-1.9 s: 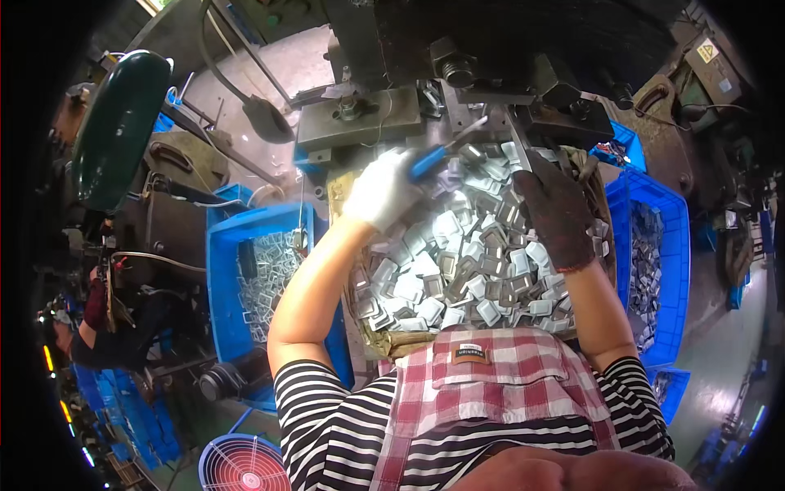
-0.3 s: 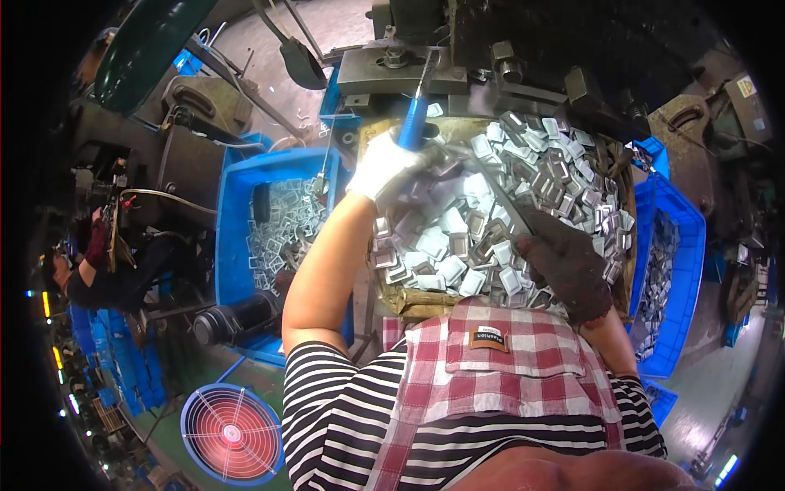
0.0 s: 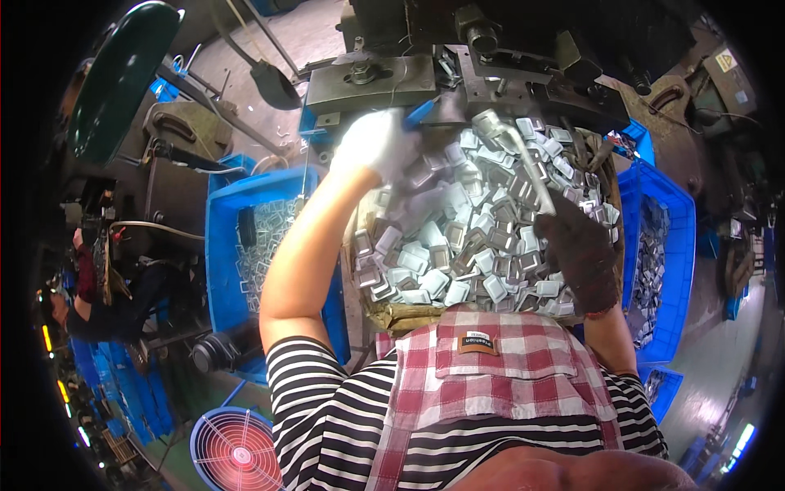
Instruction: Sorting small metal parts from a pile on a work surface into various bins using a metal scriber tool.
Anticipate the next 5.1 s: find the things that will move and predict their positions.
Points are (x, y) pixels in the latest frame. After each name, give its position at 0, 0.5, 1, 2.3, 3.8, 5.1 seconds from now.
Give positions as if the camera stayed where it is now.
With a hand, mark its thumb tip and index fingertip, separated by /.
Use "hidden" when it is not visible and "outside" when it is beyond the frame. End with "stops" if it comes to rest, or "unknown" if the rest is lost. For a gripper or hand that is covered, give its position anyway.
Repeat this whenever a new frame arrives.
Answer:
blue-handled metal scriber: (426, 109) (435, 95) (390, 120) (459, 75) (375, 121) (380, 114)
long metal tongs: (530, 166) (532, 121) (535, 150) (561, 133) (509, 172) (528, 149)
left hand: (421, 133)/(404, 126) (420, 124)/(410, 114) (426, 148)/(412, 147) (439, 95)/(422, 94) (385, 137)/(368, 138) (407, 140)/(397, 133)
right hand: (541, 221)/(545, 196) (529, 153)/(534, 138) (544, 201)/(545, 177) (569, 178)/(569, 156) (526, 221)/(526, 201) (540, 201)/(540, 177)

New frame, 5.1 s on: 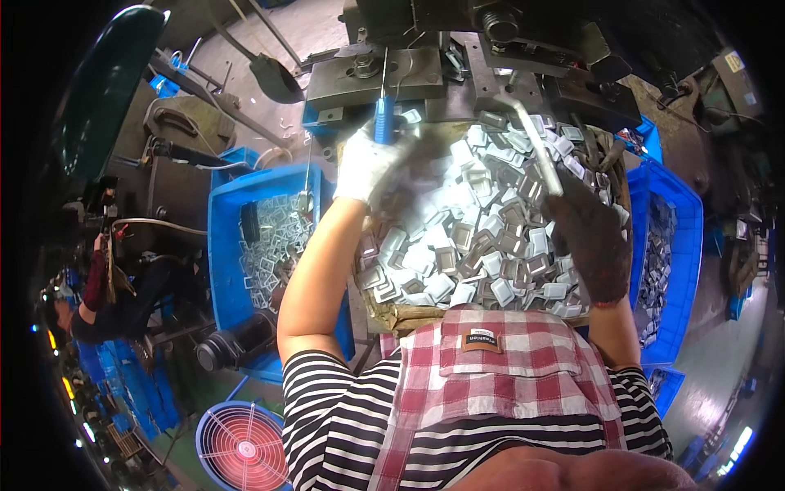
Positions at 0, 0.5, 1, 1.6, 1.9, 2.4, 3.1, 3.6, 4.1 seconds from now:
blue-handled metal scriber: (384, 108) (385, 110) (428, 91) (410, 108) (421, 146) (397, 108) (428, 92) (440, 87) (421, 129)
long metal tongs: (538, 147) (502, 177) (554, 158) (550, 114) (552, 116) (493, 183) (540, 157) (558, 118) (564, 125)
small square metal part: hidden (448, 127) (516, 110) hidden hidden hidden hidden hidden hidden
small square metal part: hidden hidden hidden hidden hidden (431, 134) (499, 110) hidden hidden
left hand: (412, 135)/(402, 128) (419, 130)/(410, 137) (415, 116)/(395, 116) (404, 136)/(387, 127) (412, 171)/(396, 160) (435, 141)/(429, 141) (417, 117)/(397, 113) (428, 113)/(415, 102) (409, 159)/(396, 149)
right hand: (550, 203)/(550, 177) (521, 232)/(521, 207) (558, 210)/(562, 190) (555, 148)/(553, 133) (553, 150)/(558, 124) (517, 240)/(518, 212) (547, 212)/(547, 192) (559, 160)/(558, 146) (565, 173)/(570, 149)

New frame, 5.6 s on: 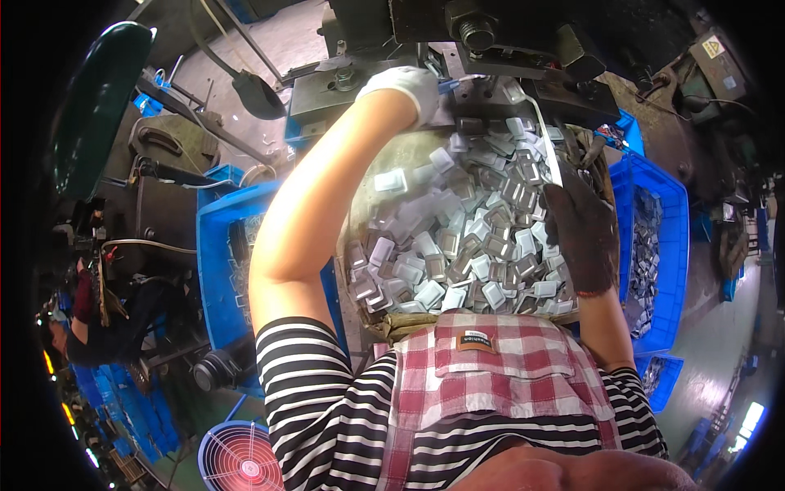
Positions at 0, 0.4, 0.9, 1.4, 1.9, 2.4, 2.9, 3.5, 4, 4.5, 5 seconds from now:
blue-handled metal scriber: (448, 85) (422, 147) (376, 146) (372, 127) (408, 107) (408, 100) (355, 126) (371, 122) (437, 88) (403, 138) (377, 125)
long metal tongs: (547, 141) (522, 120) (532, 165) (463, 194) (530, 158) (523, 115) (544, 138) (474, 180) (547, 154) (527, 117) (515, 161)
small square metal part: hidden hidden hidden (402, 148) (487, 113) hidden hidden hidden hidden hidden hidden
small square metal part: hidden hidden hidden hidden hidden hidden hidden (408, 141) (510, 106) hidden hidden
left hand: (422, 100)/(411, 102) (402, 169)/(398, 146) (379, 162)/(370, 149) (409, 156)/(395, 154) (402, 131)/(387, 122) (396, 120)/(391, 106) (382, 156)/(373, 146) (414, 143)/(399, 143) (425, 111)/(408, 103) (391, 159)/(377, 160) (406, 145)/(389, 142)
right hand: (550, 190)/(551, 171) (519, 154)/(523, 137) (539, 210)/(542, 189) (490, 247)/(487, 218) (536, 212)/(539, 191) (527, 150)/(528, 137) (548, 190)/(550, 163) (498, 239)/(496, 209) (551, 207)/(555, 187) (526, 153)/(528, 136) (529, 212)/(529, 190)

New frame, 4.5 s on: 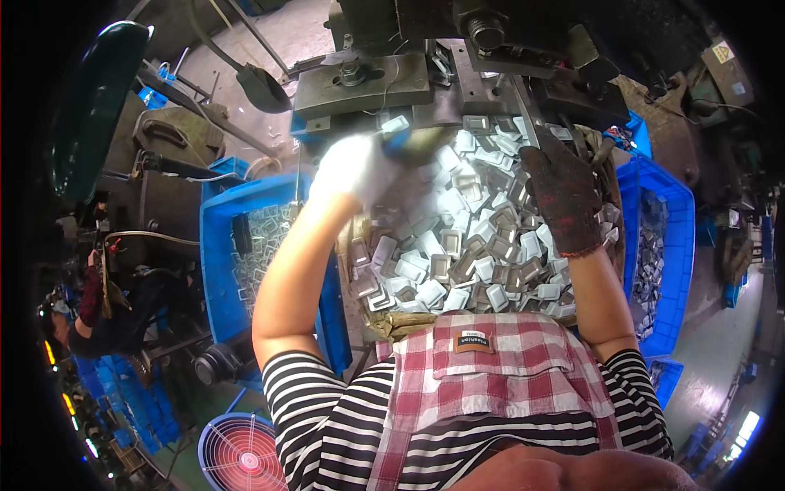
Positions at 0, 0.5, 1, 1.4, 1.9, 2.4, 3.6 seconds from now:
blue-handled metal scriber: (399, 140) (372, 126) (375, 126) (388, 116) (418, 69) (394, 173) (425, 90)
long metal tongs: (526, 117) (513, 163) (479, 184) (483, 185) (530, 120) (544, 125) (534, 162)
left hand: (387, 162)/(373, 162) (402, 147)/(385, 144) (410, 148)/(402, 147) (403, 141)/(386, 134) (416, 96)/(400, 92) (401, 201)/(392, 168) (409, 114)/(393, 102)
right hand: (525, 154)/(527, 137) (528, 216)/(528, 192) (504, 242)/(501, 215) (507, 238)/(505, 213) (537, 161)/(540, 144) (544, 170)/(551, 149) (540, 218)/(542, 194)

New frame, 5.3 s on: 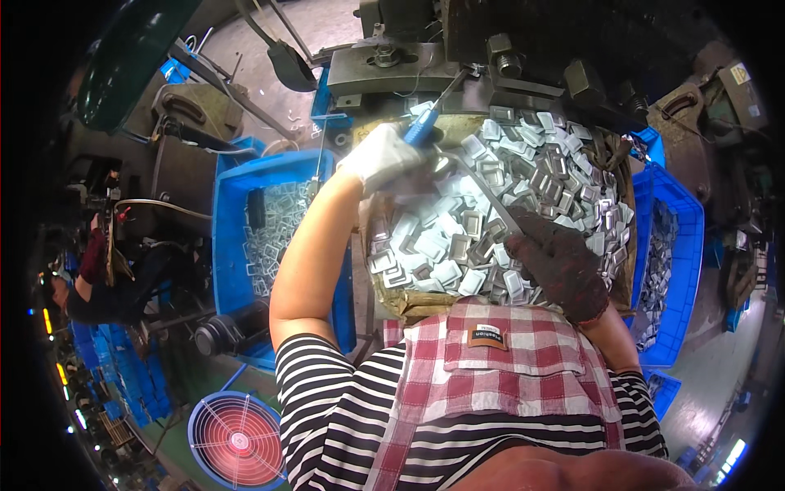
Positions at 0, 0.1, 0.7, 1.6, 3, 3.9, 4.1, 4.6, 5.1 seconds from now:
blue-handled metal scriber: (427, 120) (421, 113) (442, 67) (398, 120) (465, 62) (390, 116) (404, 114) (411, 119) (473, 53)
long metal tongs: (487, 193) (507, 188) (557, 115) (522, 168) (564, 118) (528, 160) (495, 175) (541, 159) (571, 134)
small square metal part: hidden hidden hidden hidden hidden hidden (433, 129) (502, 110) (541, 85)
left hand: (435, 149)/(428, 138) (427, 132)/(414, 124) (427, 95)/(419, 99) (428, 146)/(417, 149) (452, 85)/(442, 83) (420, 137)/(408, 134) (434, 136)/(422, 140) (420, 136)/(402, 128) (450, 71)/(444, 72)
right hand: (513, 242)/(509, 214) (524, 237)/(523, 210) (549, 148)/(551, 140) (538, 220)/(539, 199) (570, 158)/(569, 145) (544, 211)/(542, 190) (519, 229)/(515, 202) (553, 213)/(553, 191) (575, 181)/(573, 166)

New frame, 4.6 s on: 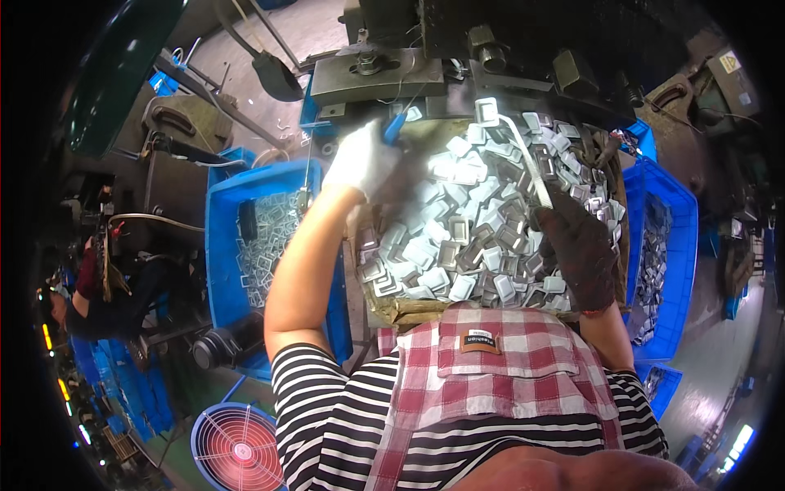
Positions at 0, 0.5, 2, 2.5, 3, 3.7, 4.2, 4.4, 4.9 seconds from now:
blue-handled metal scriber: (396, 125) (456, 55) (406, 121) (465, 77) (455, 160) (408, 118) (432, 138) (430, 92) (448, 88)
long metal tongs: (529, 160) (558, 133) (505, 178) (559, 136) (535, 114) (494, 181) (491, 208) (529, 174) (540, 115)
small square metal part: (487, 112) (526, 85) hidden hidden hidden hidden hidden hidden hidden
small square metal part: hidden hidden (437, 131) (527, 88) hidden hidden hidden hidden hidden
small square metal part: hidden hidden hidden hidden hidden (437, 132) (456, 148) (484, 128) hidden
left hand: (405, 142)/(388, 134) (433, 75)/(428, 76) (438, 133)/(442, 145) (436, 89)/(428, 90) (442, 176)/(436, 173) (444, 136)/(440, 140) (426, 161)/(429, 152) (419, 111)/(410, 102) (449, 103)/(437, 101)
right hand: (542, 214)/(542, 192) (563, 181)/(561, 165) (521, 232)/(519, 205) (563, 185)/(564, 166) (535, 147)/(540, 133) (517, 238)/(516, 211) (515, 248)/(508, 213) (544, 229)/(542, 203) (539, 150)/(542, 136)

